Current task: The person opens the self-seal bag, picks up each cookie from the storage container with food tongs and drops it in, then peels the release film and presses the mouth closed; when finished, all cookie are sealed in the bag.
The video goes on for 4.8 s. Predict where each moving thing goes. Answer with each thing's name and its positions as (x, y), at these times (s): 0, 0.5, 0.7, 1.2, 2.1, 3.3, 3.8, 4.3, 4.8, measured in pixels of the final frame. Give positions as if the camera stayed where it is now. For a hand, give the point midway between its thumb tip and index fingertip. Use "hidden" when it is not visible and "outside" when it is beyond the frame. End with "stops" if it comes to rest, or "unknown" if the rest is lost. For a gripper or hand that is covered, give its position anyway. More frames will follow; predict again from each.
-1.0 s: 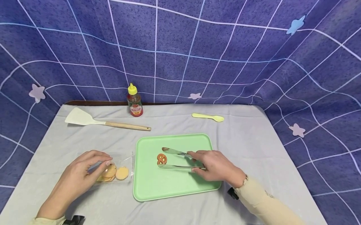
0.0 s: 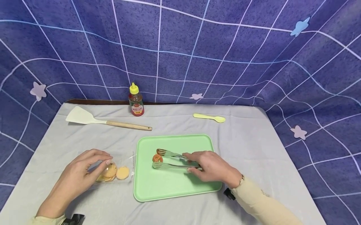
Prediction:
metal food tongs: (182, 161) (160, 163) (151, 165) (145, 165) (205, 148) (237, 170) stops
pretzel-shaped cookie: (157, 159) (133, 163) (125, 165) (119, 165) stops
right hand: (181, 162) (159, 163) (151, 164) (145, 165) (206, 153) (232, 161) (235, 152) (175, 162) (119, 180)

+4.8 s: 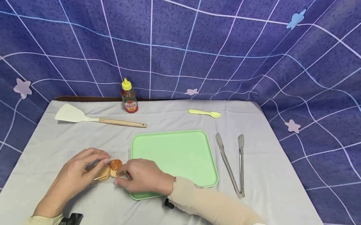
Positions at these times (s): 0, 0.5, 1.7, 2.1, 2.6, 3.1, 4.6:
left hand: (105, 160) (107, 156) (118, 151) (114, 148) (113, 146) (113, 148) (116, 148)
right hand: (112, 180) (109, 182) (110, 169) (119, 146) (116, 146) (116, 146) (119, 150)

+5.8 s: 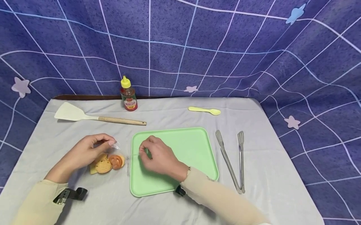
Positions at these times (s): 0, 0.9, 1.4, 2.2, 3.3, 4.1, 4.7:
pretzel-shaped cookie: (116, 162) (131, 163) (127, 158) (126, 158) (150, 123) (184, 119) hidden
clear self-seal bag of cookies: (108, 162) (121, 162) (117, 161) (116, 161) (144, 116) (180, 109) (183, 136)
thin clear release film strip: (131, 154) (165, 177) (176, 207) (172, 218) stops
left hand: (110, 143) (114, 143) (112, 142) (108, 144) (112, 107) (154, 96) (171, 107)
right hand: (139, 154) (188, 188) (196, 206) (149, 169) (170, 110) (204, 110) (181, 110)

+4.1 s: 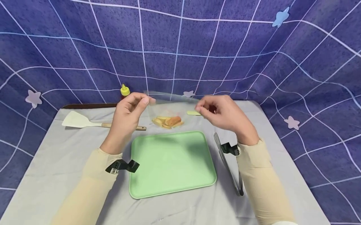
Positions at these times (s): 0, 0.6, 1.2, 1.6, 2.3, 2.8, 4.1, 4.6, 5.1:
pretzel-shaped cookie: (174, 121) hidden hidden (184, 115) (191, 117) (177, 115) (178, 122) (180, 125) (175, 125)
clear self-seal bag of cookies: (169, 112) (172, 136) (165, 137) (168, 106) (175, 111) (167, 106) (168, 115) (168, 117) (164, 119)
left hand: (145, 100) (161, 110) (149, 109) (137, 112) (151, 99) (141, 96) (141, 101) (140, 102) (135, 107)
right hand: (192, 112) (168, 113) (171, 108) (177, 89) (183, 90) (191, 92) (191, 99) (192, 98) (189, 102)

